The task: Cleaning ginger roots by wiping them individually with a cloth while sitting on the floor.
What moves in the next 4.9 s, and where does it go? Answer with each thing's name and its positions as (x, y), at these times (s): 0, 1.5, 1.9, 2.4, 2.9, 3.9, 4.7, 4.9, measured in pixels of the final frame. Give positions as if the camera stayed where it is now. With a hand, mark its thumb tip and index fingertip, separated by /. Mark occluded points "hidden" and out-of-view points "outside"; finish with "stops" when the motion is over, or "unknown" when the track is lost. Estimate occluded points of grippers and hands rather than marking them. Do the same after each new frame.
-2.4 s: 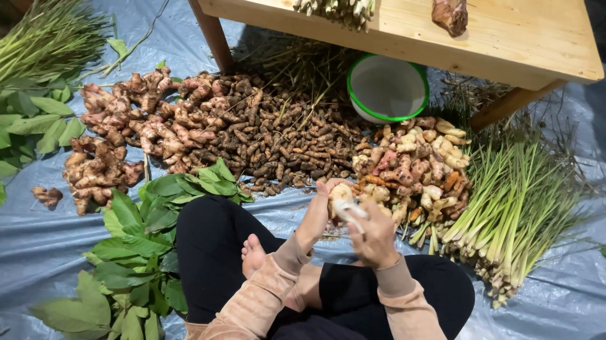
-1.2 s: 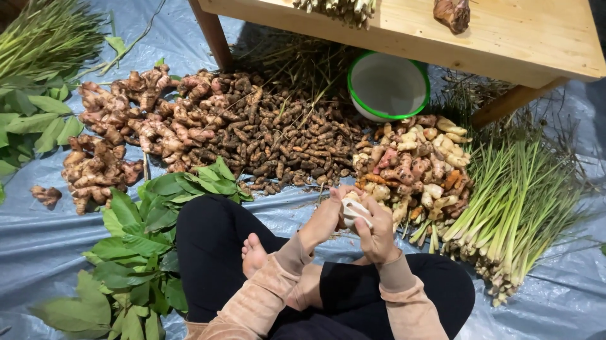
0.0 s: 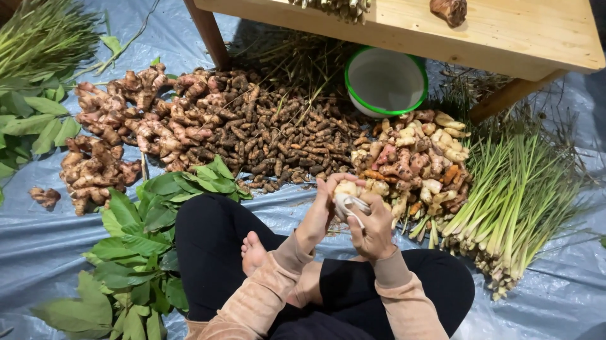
pale ginger root: (345, 193) (335, 194) (340, 195) (350, 210) (342, 193) stops
white wiping cloth: (353, 208) (356, 196) (360, 193) (399, 201) (355, 198) (353, 197) (360, 202) (361, 205)
left hand: (316, 178)/(354, 177) (349, 191)/(350, 184) (360, 201)/(360, 182) (370, 222)/(369, 204) (335, 185)/(344, 180) (324, 183)/(334, 181) (330, 182)/(340, 180) (328, 182)/(339, 180)
right hand: (350, 218)/(339, 205) (348, 207)/(348, 191) (338, 220)/(350, 186) (394, 190)/(397, 182) (347, 205)/(348, 195) (347, 210)/(346, 199) (361, 211)/(347, 197) (366, 211)/(349, 198)

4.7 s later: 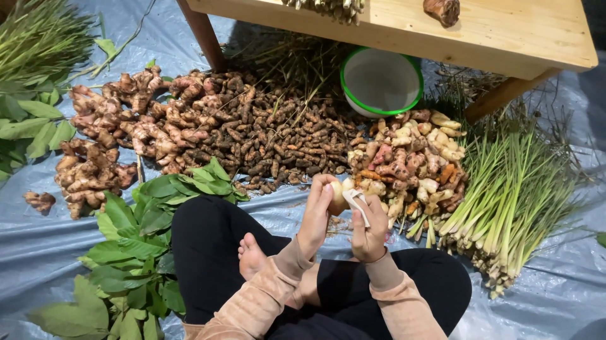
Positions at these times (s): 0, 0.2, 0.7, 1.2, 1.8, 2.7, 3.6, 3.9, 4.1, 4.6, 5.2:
pale ginger root: (338, 195) (338, 195) (346, 198) (342, 198) (328, 192) (348, 203) (323, 186) (334, 204) (333, 202) (340, 205) (328, 197)
white wiping cloth: (356, 202) (357, 205) (365, 205) (360, 205) (342, 206) (378, 192) (354, 220) (345, 218) (345, 220) (347, 214) (364, 200)
left hand: (327, 184)/(337, 182) (325, 183)/(336, 181) (336, 189)/(345, 186) (333, 189)/(344, 186) (312, 183)/(324, 178) (327, 188)/(339, 186) (301, 177)/(317, 172) (323, 180)/(341, 177) (315, 176)/(344, 180) (322, 181)/(354, 197) (335, 190)/(324, 181)
right hand: (357, 212)/(343, 198) (362, 211)/(345, 199) (376, 207)/(352, 198) (376, 207)/(354, 208) (336, 218)/(331, 203) (376, 205)/(368, 184) (340, 235)/(350, 210) (342, 236)/(339, 213) (346, 238)/(334, 215) (345, 231)/(339, 207) (366, 212)/(355, 192)

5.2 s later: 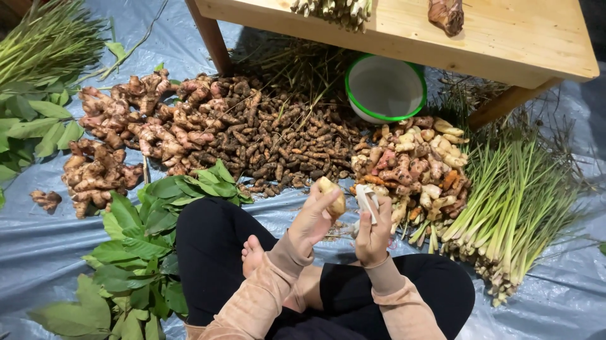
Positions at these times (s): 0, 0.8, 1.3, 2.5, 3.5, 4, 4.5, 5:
pale ginger root: (330, 196) (337, 184) (345, 188) (346, 197) (350, 200) (349, 200) (348, 204) (351, 205)
white wiping cloth: (366, 200) (351, 210) (349, 208) (361, 207) (365, 201) (361, 202) (363, 209) (370, 205)
left hand: (338, 190)/(326, 180) (329, 179)/(337, 166) (330, 180)/(346, 167) (345, 192)/(361, 183) (354, 199)/(364, 189) (349, 194)/(362, 188) (348, 194)/(361, 188) (357, 204)/(366, 195)
right hand: (369, 212)/(358, 192) (345, 219)/(340, 204) (344, 219)/(338, 203) (363, 220)/(351, 200) (370, 208)/(359, 203) (370, 210)/(356, 206) (374, 210)/(360, 204) (380, 208)/(365, 204)

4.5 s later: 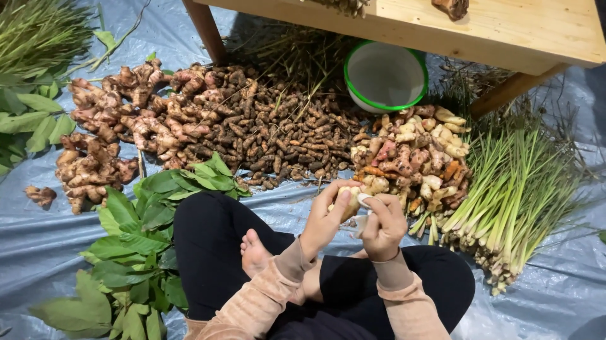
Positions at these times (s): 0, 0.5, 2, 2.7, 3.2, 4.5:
white wiping cloth: (364, 206) (370, 201) (361, 199) (353, 204) (357, 209) (355, 215)
left hand: (348, 190)/(362, 184) (357, 200)/(366, 191) (323, 178)/(346, 175) (330, 182)/(337, 174) (330, 182)/(340, 175) (335, 184)/(345, 181)
right hand: (374, 207)/(360, 200) (380, 205)/(366, 200) (370, 200)/(353, 193) (361, 208)/(341, 204) (361, 207)/(350, 211) (361, 212)/(347, 211)

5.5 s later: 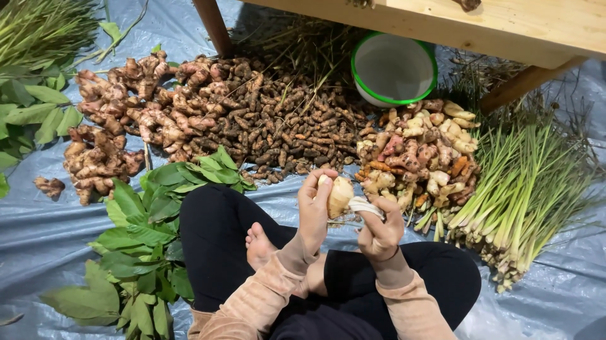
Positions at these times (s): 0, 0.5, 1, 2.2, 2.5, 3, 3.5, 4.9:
pale ginger root: (338, 195) (339, 200) (345, 206) (337, 194) (324, 179) (328, 184) (345, 195) (345, 192)
white wiping cloth: (364, 207) (357, 211) (374, 213) (347, 186) (326, 193) (339, 209) (347, 208) (358, 187)
left hand: (325, 179)/(333, 176) (333, 181)/(342, 181) (343, 194)/(350, 193) (325, 174)/(346, 172) (312, 170)/(325, 165) (311, 166)/(336, 162) (324, 174)/(359, 175) (340, 183)/(351, 176)
right hand: (371, 211)/(353, 208) (365, 213)/(349, 210) (388, 208)/(377, 198) (346, 201)/(344, 188) (331, 208)/(323, 197) (343, 216)/(330, 213) (345, 217)/(335, 212) (359, 205)/(353, 185)

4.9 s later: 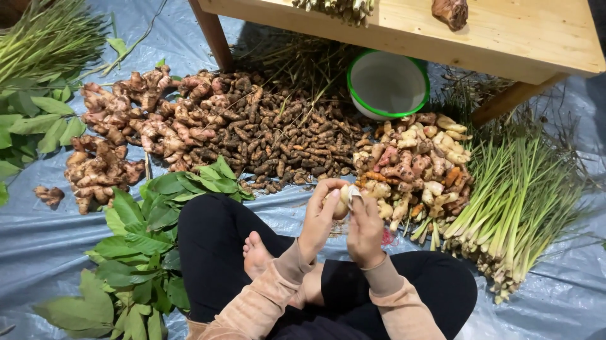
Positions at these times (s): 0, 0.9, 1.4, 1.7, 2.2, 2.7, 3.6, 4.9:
pale ginger root: (342, 200) (328, 194) (341, 197) (329, 193) (328, 194) (330, 197) (330, 194) (339, 215)
white wiping cloth: (354, 195) (356, 199) (346, 203) (336, 215) (333, 205) (345, 205) (346, 218) (365, 198)
left hand: (337, 191)/(348, 184) (312, 181)/(322, 177) (327, 190)/(337, 187) (315, 185)/(326, 180) (313, 184)/(324, 180) (311, 181)/(324, 179) (316, 182)/(317, 177) (351, 202)/(358, 191)
right hand: (356, 212)/(349, 194) (354, 218)/(349, 202) (351, 218)/(338, 205) (350, 227)/(333, 215) (338, 222)/(326, 204) (354, 221)/(341, 206) (350, 207)/(345, 190) (367, 199)/(362, 203)

